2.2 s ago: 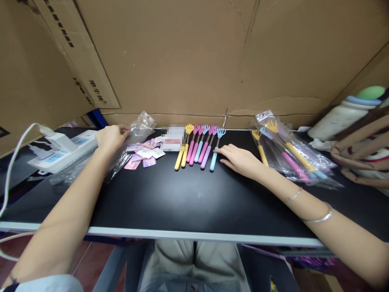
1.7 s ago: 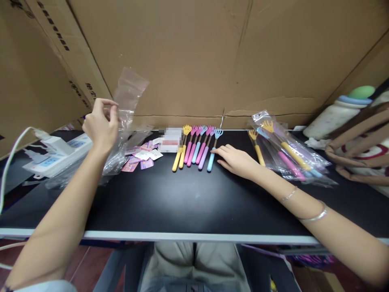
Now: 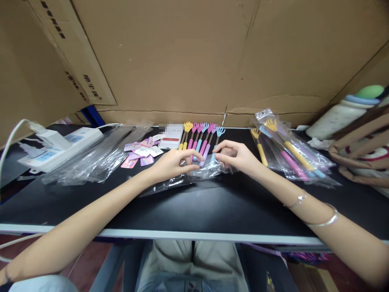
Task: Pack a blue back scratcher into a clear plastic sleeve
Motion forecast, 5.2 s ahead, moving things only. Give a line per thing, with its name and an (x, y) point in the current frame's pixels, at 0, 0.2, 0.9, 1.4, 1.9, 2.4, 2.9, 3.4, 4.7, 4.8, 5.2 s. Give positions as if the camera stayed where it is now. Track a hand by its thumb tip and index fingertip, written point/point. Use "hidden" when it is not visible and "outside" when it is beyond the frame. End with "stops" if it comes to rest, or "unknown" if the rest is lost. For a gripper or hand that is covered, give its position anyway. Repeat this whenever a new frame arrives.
clear plastic sleeve: (185, 176) (187, 169) (180, 181) (184, 192) (190, 177) (193, 162) (189, 146) (196, 147) (189, 165) (185, 163) (183, 159)
left hand: (199, 166)/(202, 162) (197, 159)/(198, 154) (198, 167)/(200, 162) (202, 175)/(202, 168) (202, 159)/(205, 152) (196, 148)/(190, 136) (164, 118)/(168, 119) (158, 118)/(159, 115) (193, 161)/(197, 155) (191, 159)/(193, 153) (190, 155)/(189, 152)
right hand: (214, 156)/(215, 154) (215, 156)/(214, 150) (214, 158)/(216, 151) (215, 154)/(218, 149) (214, 153)/(213, 151) (203, 185)/(201, 166) (210, 162)/(207, 161) (216, 156)/(214, 157) (218, 160)/(215, 157) (221, 159)/(217, 156) (219, 157)/(219, 154)

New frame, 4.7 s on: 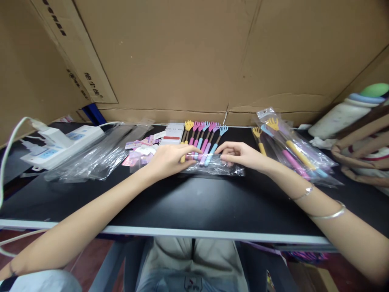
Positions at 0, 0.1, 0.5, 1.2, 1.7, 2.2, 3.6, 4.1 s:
clear plastic sleeve: (190, 164) (186, 162) (184, 158) (181, 168) (176, 162) (172, 161) (170, 162) (169, 161)
blue back scratcher: (215, 145) (215, 145) (215, 145) (215, 145) (215, 145) (217, 147) (235, 137) (239, 152)
left hand: (194, 160)/(198, 153) (193, 157)/(194, 152) (191, 153)/(190, 150) (205, 179)/(208, 157) (201, 167)/(205, 152) (199, 166)/(204, 151) (197, 170)/(202, 155) (196, 168)/(198, 154)
right hand: (219, 158)/(216, 155) (222, 157)/(218, 155) (220, 156)/(220, 153) (213, 166)/(212, 169) (221, 151)/(215, 148) (215, 159)/(214, 157) (241, 147)/(243, 142) (247, 161)/(251, 155)

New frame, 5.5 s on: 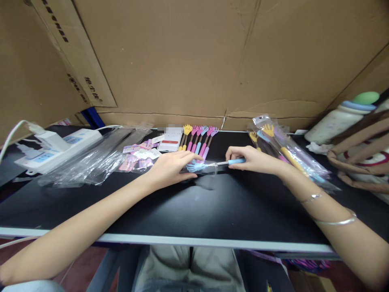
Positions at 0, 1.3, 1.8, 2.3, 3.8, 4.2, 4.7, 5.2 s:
clear plastic sleeve: (165, 165) (156, 159) (166, 164) (166, 164) (161, 157) (170, 153) (177, 160) (181, 164)
blue back scratcher: (218, 164) (209, 158) (207, 165) (210, 166) (205, 158) (209, 153) (206, 161) (206, 162)
left hand: (195, 175)/(200, 160) (191, 167)/(195, 148) (191, 168)/(197, 160) (187, 167)/(195, 162) (188, 172)/(192, 147) (181, 157)/(183, 143) (185, 164)/(189, 152) (183, 165)/(189, 156)
right hand: (229, 167)/(230, 164) (223, 161)/(222, 157) (220, 168)/(217, 166) (222, 172)/(223, 170) (221, 163)/(220, 160) (226, 159)/(226, 156) (221, 167)/(221, 161) (226, 168)/(223, 163)

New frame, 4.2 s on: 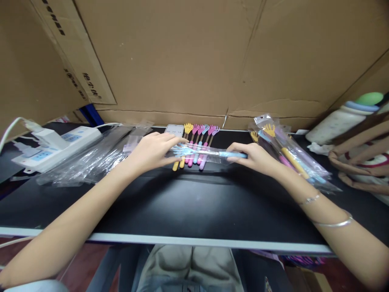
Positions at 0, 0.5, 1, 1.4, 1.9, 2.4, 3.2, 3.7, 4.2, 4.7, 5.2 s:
clear plastic sleeve: (171, 152) (178, 159) (182, 163) (183, 165) (185, 159) (187, 168) (189, 168) (192, 168) (199, 145) (208, 152) (204, 155)
blue back scratcher: (210, 152) (207, 160) (207, 162) (207, 163) (205, 159) (194, 166) (191, 167) (190, 166) (200, 144) (206, 153) (203, 154)
left hand: (182, 157)/(184, 142) (186, 163)/(190, 152) (184, 165)/(190, 156) (184, 166)/(189, 158) (183, 166)/(189, 156) (187, 172)/(191, 164) (193, 178)/(194, 165) (194, 169)/(195, 162) (202, 145)/(204, 144) (203, 152)/(207, 153) (202, 153)/(204, 154)
right hand: (228, 159)/(227, 156) (223, 167)/(222, 161) (227, 168)/(224, 162) (227, 169)/(223, 162) (241, 150)/(222, 151) (231, 160)/(216, 159) (227, 159)/(215, 158) (226, 155)/(213, 154) (235, 171)/(218, 156) (210, 179)/(203, 172) (208, 180)/(201, 168)

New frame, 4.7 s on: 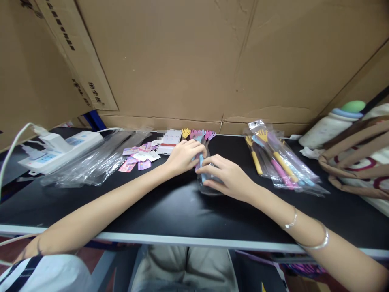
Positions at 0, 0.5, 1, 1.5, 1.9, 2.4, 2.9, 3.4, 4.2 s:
left hand: (199, 155)/(203, 156) (197, 156)/(200, 158) (199, 173)/(198, 165) (205, 192)/(199, 183) (199, 184)/(196, 184) (198, 181)/(194, 182) (199, 181)/(195, 178) (197, 180)/(197, 180) (196, 180)/(201, 182)
right hand: (204, 180)/(197, 174) (202, 182)/(196, 171) (200, 184)/(204, 177) (204, 181)/(206, 180) (202, 191)/(205, 182) (204, 178)/(203, 183) (203, 180)/(208, 180) (206, 181)/(206, 179) (211, 179)/(207, 180)

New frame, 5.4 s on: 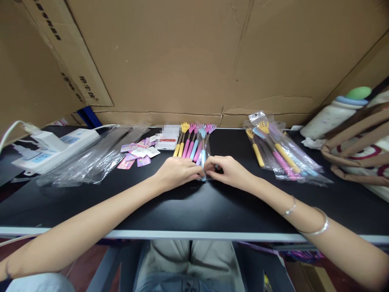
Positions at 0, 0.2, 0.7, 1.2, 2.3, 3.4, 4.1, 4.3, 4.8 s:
left hand: (201, 175)/(200, 175) (202, 176)/(201, 175) (203, 175)/(204, 173) (200, 180)/(203, 175) (202, 164)/(203, 163) (203, 176)/(206, 172) (200, 171)/(200, 174) stops
right hand: (210, 172)/(206, 172) (209, 173)/(206, 172) (210, 173)/(207, 172) (214, 173)/(211, 173) (206, 163)/(210, 158) (204, 174)/(203, 161) (203, 176)/(202, 160) (203, 171)/(202, 160) (203, 169)/(203, 159)

